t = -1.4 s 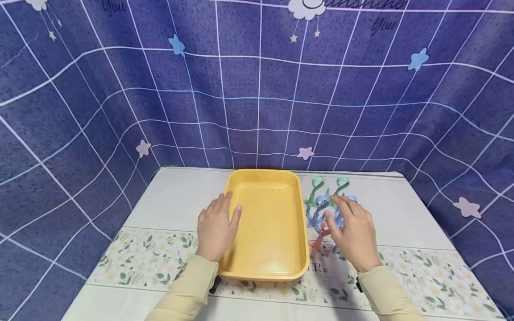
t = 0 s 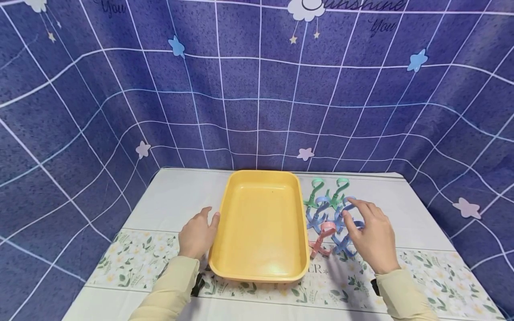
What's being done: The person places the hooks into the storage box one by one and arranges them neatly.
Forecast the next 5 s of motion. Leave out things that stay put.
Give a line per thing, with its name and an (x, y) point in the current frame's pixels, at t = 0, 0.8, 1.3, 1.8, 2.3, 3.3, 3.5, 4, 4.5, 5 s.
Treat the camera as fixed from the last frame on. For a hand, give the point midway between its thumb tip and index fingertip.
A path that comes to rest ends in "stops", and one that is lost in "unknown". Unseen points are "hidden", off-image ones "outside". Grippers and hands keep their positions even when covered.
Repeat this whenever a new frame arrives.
blue plastic claw hook: (344, 244) (344, 244) (344, 244) (344, 244) (344, 244) (344, 242) (345, 242) (356, 239) (361, 226) (365, 210)
left hand: (208, 211) (209, 219) (214, 225) (214, 226) stops
right hand: (341, 205) (354, 208) (354, 212) (355, 217) (353, 221) (352, 225) (353, 225) (361, 220) (370, 207) (373, 189)

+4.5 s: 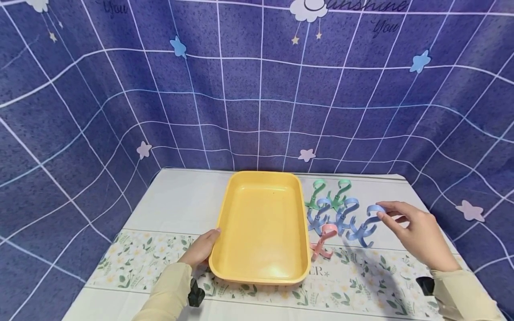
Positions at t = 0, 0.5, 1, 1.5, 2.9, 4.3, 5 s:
blue plastic claw hook: (364, 228) (368, 212) (354, 199) (338, 194) (285, 193) (254, 205) (246, 211)
right hand: (372, 209) (376, 191) (362, 174) (341, 168) (281, 172) (250, 188) (240, 195)

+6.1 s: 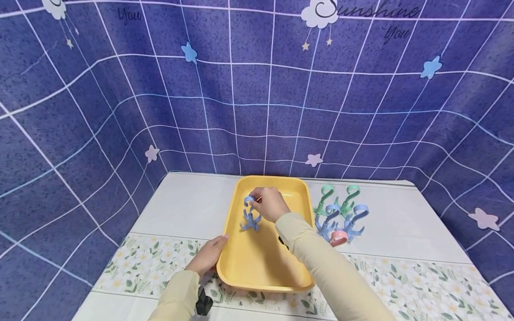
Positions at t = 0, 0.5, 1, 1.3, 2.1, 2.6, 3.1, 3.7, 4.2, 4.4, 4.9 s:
right hand: (244, 201) (244, 201) (245, 200) (244, 199) (250, 193) (256, 190) (265, 185) (280, 183) (297, 181) (302, 181) (317, 183)

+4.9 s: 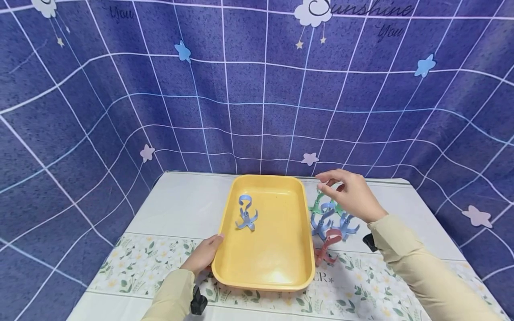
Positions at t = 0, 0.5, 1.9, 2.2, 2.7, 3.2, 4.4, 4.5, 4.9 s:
pink plastic claw hook: (326, 249) (326, 249) (326, 249) (326, 249) (326, 249) (326, 249) (329, 248) (330, 247) (334, 239)
right hand: (311, 182) (325, 191) (332, 229) (331, 232) (329, 235) (329, 235) (335, 232) (336, 231) (339, 224)

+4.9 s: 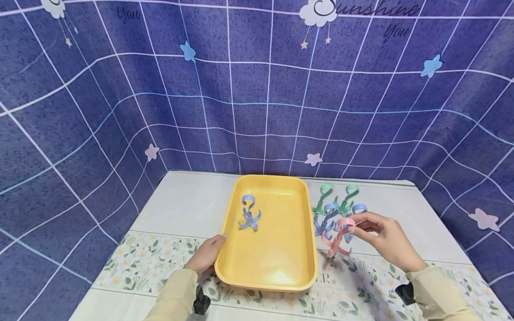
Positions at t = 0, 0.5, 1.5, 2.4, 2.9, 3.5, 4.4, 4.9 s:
pink plastic claw hook: (337, 240) (338, 229) (317, 215) (297, 208) (291, 207) (284, 211) (274, 216) (273, 217)
right hand: (342, 225) (341, 214) (319, 198) (298, 192) (291, 192) (281, 196) (273, 201) (271, 203)

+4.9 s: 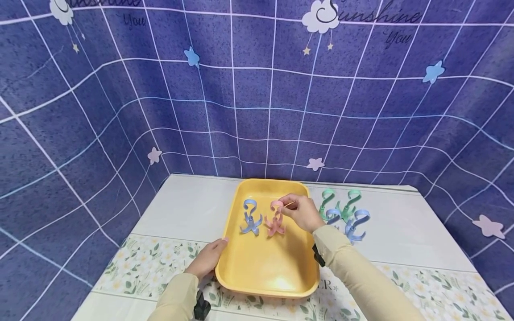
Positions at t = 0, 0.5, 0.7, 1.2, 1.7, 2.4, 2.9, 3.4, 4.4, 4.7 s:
right hand: (273, 207) (272, 208) (272, 208) (273, 208) (273, 208) (273, 207) (284, 199) (295, 191) (330, 182) (346, 183)

